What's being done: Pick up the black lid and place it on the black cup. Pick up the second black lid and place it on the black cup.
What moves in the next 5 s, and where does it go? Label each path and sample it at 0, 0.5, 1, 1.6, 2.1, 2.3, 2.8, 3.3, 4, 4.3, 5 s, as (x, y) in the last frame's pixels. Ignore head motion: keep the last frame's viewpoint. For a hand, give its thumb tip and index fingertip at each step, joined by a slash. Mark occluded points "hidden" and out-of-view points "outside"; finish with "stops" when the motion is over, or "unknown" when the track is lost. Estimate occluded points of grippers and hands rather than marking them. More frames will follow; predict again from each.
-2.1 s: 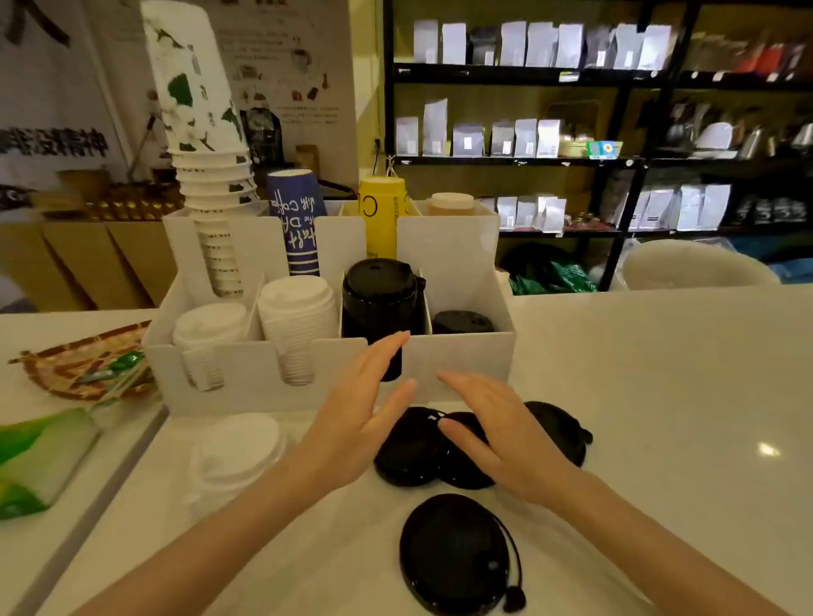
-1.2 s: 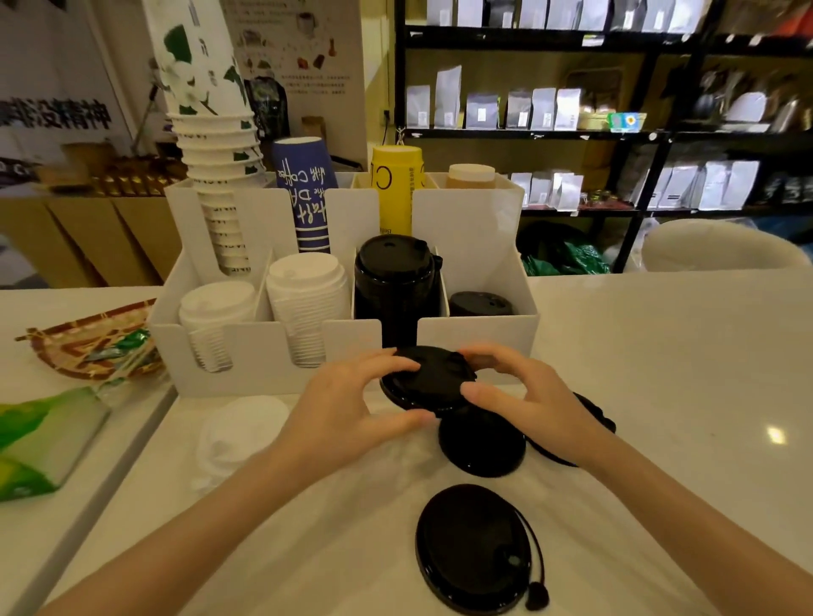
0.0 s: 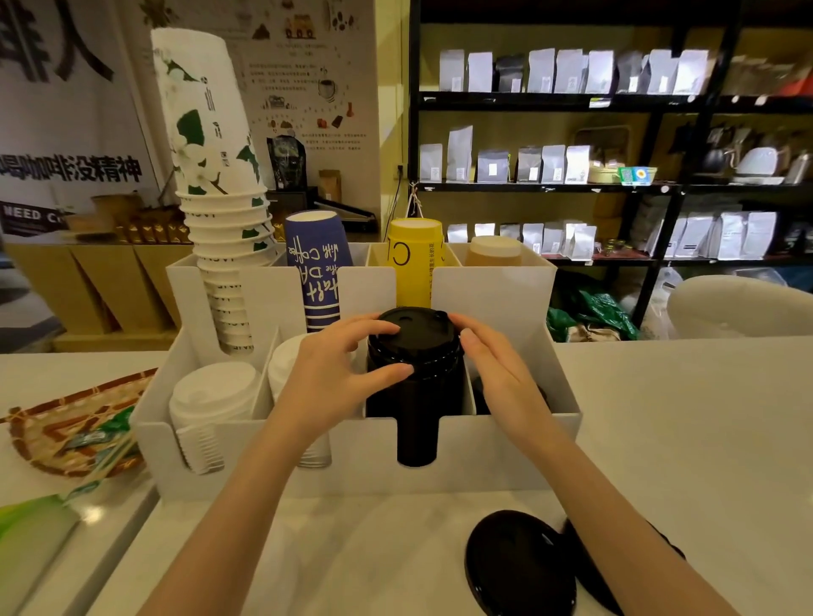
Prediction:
black plastic cup lid: (520, 565) (520, 565) (520, 565) (520, 565) (514, 565) (506, 546) (501, 445) (435, 319) (416, 332) (414, 333) (417, 339)
left hand: (410, 362)/(404, 319) (413, 375)/(410, 325) (422, 382)/(404, 320) (519, 501)/(522, 453) outside/(517, 517) (521, 614)/(512, 503) (518, 518)/(507, 400) (437, 364)/(415, 295) (410, 356)/(401, 310) (405, 358)/(400, 309) (427, 363)/(403, 307)
right hand: (464, 330)/(445, 310) (462, 337)/(447, 315) (497, 428)/(499, 366) (544, 575)/(537, 512) (546, 555)/(532, 513) (552, 532)/(524, 510) (560, 429)/(533, 405) (499, 313)/(471, 290) (466, 334)/(445, 313) (469, 336)/(450, 308) (446, 379)/(453, 325)

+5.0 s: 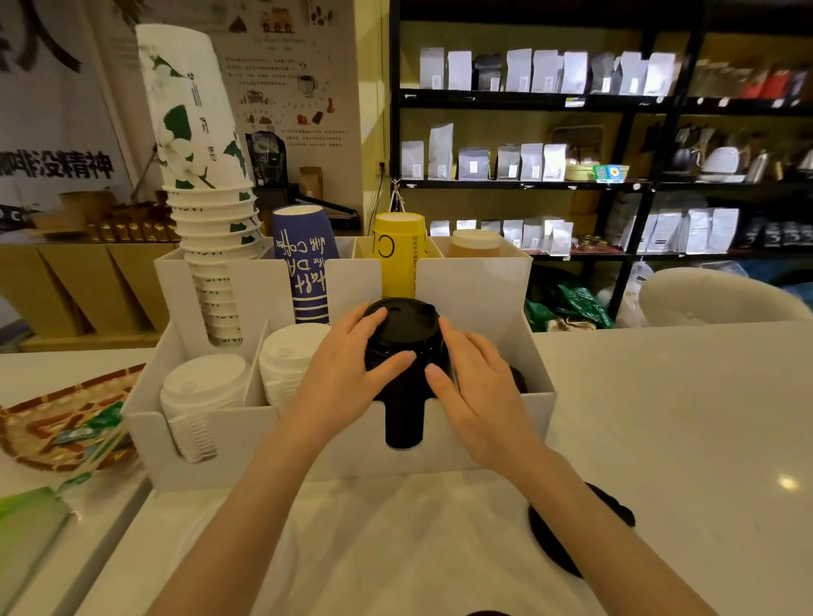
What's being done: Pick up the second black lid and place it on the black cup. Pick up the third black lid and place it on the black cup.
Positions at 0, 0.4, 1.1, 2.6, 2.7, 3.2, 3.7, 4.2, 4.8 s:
black plastic cup lid: (575, 530) (575, 530) (594, 533) (403, 303) (401, 310) (400, 315) (400, 319) (402, 323) (400, 333)
left hand: (413, 347)/(388, 296) (415, 358)/(418, 327) (601, 572)/(585, 481) (400, 335)/(387, 285) (399, 338)/(387, 291) (406, 339)/(387, 294) (399, 347)/(391, 297) (401, 348)/(391, 301) (439, 417)/(420, 351)
right hand: (430, 361)/(437, 312) (514, 393)/(510, 343) (598, 531)/(600, 477) (467, 297)/(438, 276) (463, 303)/(432, 287) (449, 309)/(429, 289) (440, 326)/(430, 299) (432, 358)/(436, 304) outside/(513, 523)

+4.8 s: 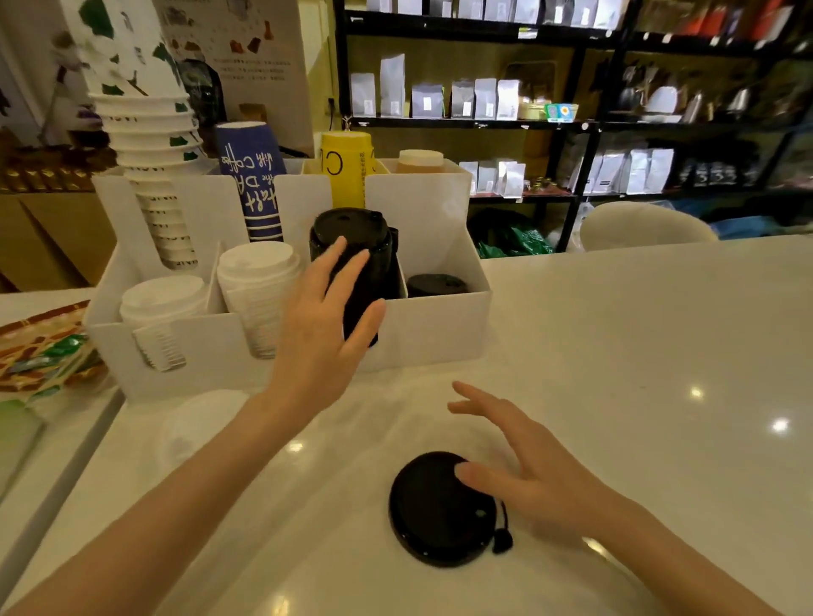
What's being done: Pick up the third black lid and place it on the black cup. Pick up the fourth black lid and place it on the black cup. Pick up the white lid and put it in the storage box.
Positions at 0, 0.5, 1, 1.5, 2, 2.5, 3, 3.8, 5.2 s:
black plastic cup lid: (442, 508) (437, 501) (413, 415) (374, 237) (348, 209) (353, 222) stops
left hand: (386, 296)/(368, 246) (440, 573)/(437, 442) (429, 457)/(425, 375) (386, 260)/(365, 195) (370, 232)/(326, 185) (362, 238)/(334, 196) (363, 244)/(338, 205) (357, 256)/(323, 195) (231, 484)/(179, 394)
right hand: (453, 465)/(449, 378) (456, 488)/(441, 452) (436, 399)/(416, 380) (448, 192)/(402, 212) (404, 196)/(369, 181) (404, 206)/(372, 200) (390, 215)/(375, 202) (376, 209)/(380, 174) (228, 421)/(214, 393)

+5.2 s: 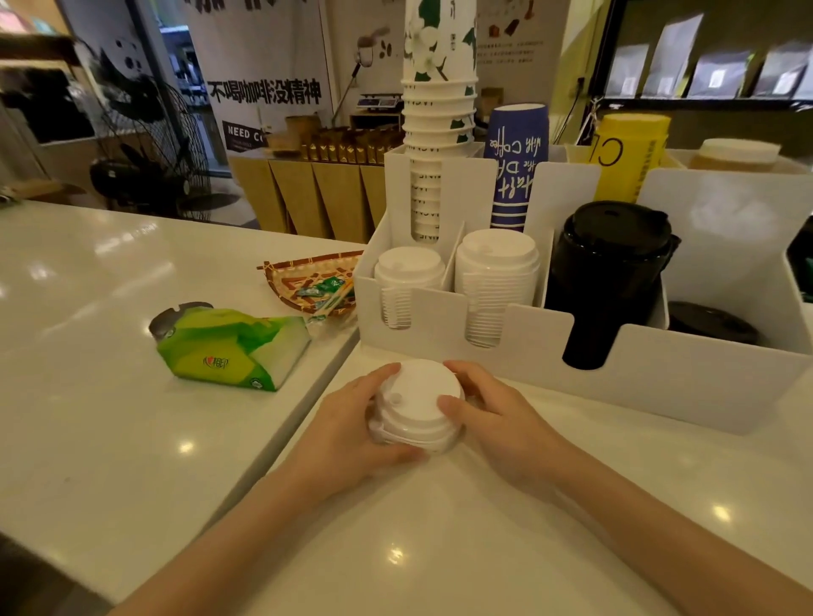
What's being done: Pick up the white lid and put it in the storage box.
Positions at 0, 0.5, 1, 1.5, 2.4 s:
short stack of white lids: (417, 405) (406, 255) (406, 232) (407, 249) (409, 250)
left hand: (429, 454)/(406, 355) (413, 297)/(391, 208) (416, 252)/(388, 207) (416, 268)/(390, 225) (410, 269)/(398, 219)
right hand: (439, 396)/(432, 365) (429, 229)/(426, 203) (425, 211)/(417, 195) (429, 228)/(423, 230) (424, 225)/(426, 234)

